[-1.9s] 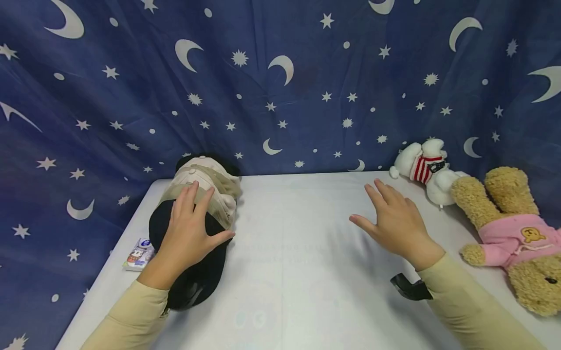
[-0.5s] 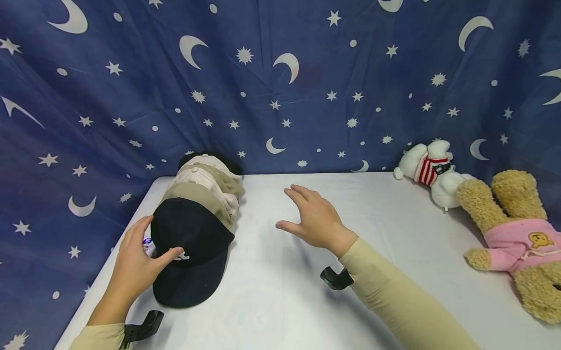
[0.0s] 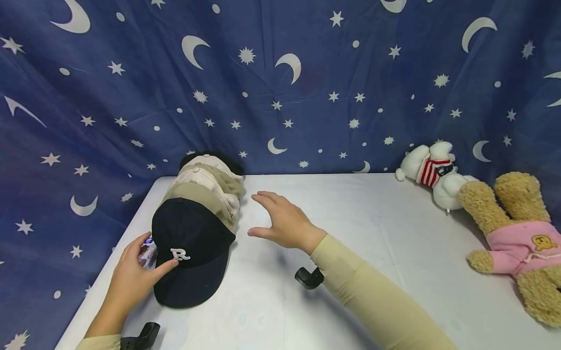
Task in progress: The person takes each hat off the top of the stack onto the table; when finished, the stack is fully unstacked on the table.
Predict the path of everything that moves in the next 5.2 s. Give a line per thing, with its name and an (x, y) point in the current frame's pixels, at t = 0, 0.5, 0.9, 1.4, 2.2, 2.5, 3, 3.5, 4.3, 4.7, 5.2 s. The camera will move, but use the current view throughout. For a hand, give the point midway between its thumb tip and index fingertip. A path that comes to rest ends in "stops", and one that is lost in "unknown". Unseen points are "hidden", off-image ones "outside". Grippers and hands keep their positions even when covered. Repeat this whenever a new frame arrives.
dark navy cap with white R: (192, 248) (192, 248) (192, 248) (192, 248) (191, 245) (192, 246) (198, 243) (225, 238) (261, 225) (279, 217) (302, 212)
left hand: (161, 247) (165, 256) (166, 260) (168, 262) (169, 261) (168, 264) (172, 260) (185, 252) (219, 237) (240, 232) (267, 226)
right hand: (250, 213) (224, 220) (212, 224) (204, 227) (202, 233) (203, 232) (215, 226) (234, 218) (272, 205) (294, 200) (320, 196)

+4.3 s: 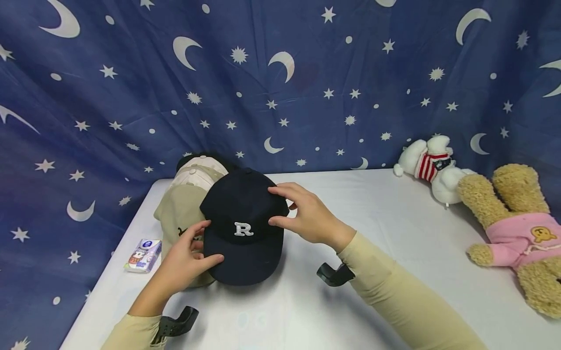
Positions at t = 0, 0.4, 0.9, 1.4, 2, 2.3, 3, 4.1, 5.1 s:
dark navy cap with white R: (245, 226) (265, 219) (292, 213) (316, 206) (339, 199) (349, 196) (365, 189) (373, 180) (372, 179)
left hand: (216, 239) (237, 232) (265, 226) (288, 219) (312, 211) (322, 208) (337, 201) (349, 195) (351, 193)
right hand: (268, 205) (290, 199) (316, 195) (341, 187) (364, 179) (374, 175) (388, 169) (392, 160) (391, 161)

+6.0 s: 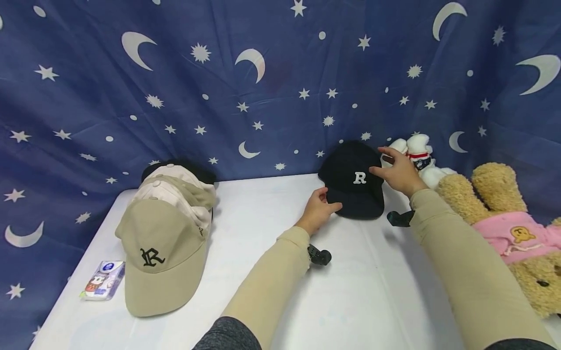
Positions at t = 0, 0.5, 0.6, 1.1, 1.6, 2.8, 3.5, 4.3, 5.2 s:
left hand: (334, 196) (326, 195) (324, 196) (300, 201) (263, 218) (156, 256) (135, 271) (133, 273) (140, 279)
right hand: (373, 159) (368, 164) (366, 166) (346, 180) (316, 196) (240, 224) (204, 234) (181, 234) (177, 240)

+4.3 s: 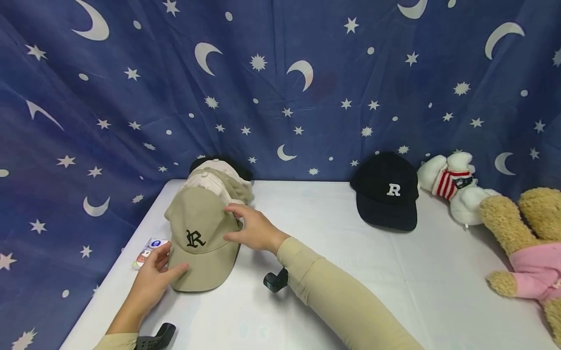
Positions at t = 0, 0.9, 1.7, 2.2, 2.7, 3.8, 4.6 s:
khaki cap with black gothic R: (202, 236) (202, 241) (203, 247) (215, 243) (245, 232) (302, 220) (317, 212)
left hand: (178, 253) (183, 259) (182, 263) (191, 260) (219, 254) (274, 246) (290, 235)
right hand: (223, 222) (220, 228) (225, 232) (242, 228) (272, 215) (329, 203) (342, 195)

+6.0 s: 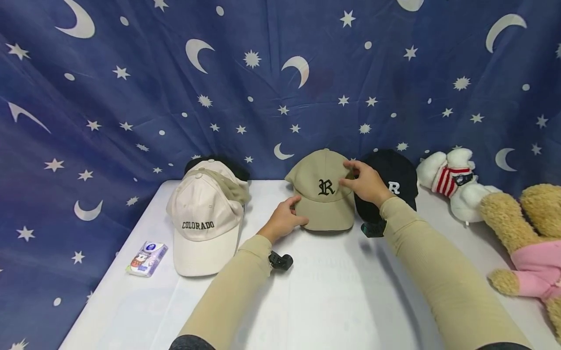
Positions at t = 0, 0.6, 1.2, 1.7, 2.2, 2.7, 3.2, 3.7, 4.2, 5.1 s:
khaki cap with black gothic R: (323, 189) (333, 188) (340, 188) (335, 186) stops
left hand: (304, 208) (314, 206) (321, 205) (317, 201) (316, 202) (311, 204) (301, 212) (284, 221) (253, 229) (193, 236)
right hand: (342, 172) (352, 172) (359, 171) (354, 171) (356, 171) (354, 176) (345, 190) (326, 208) (298, 216) (266, 223)

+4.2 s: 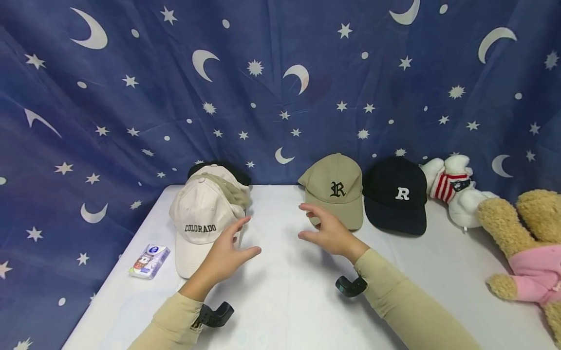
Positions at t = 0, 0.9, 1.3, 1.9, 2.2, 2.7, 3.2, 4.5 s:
cream COLORADO cap: (204, 225) (204, 225) (204, 225) (204, 225) (204, 225) (204, 226) (205, 230) (226, 224)
left hand: (254, 232) (195, 238) (183, 244) (182, 247) (182, 247) (184, 248) (185, 248) (201, 245)
right hand: (298, 219) (266, 226) (249, 222) (232, 221) (229, 222) (225, 224) (225, 225) (255, 217)

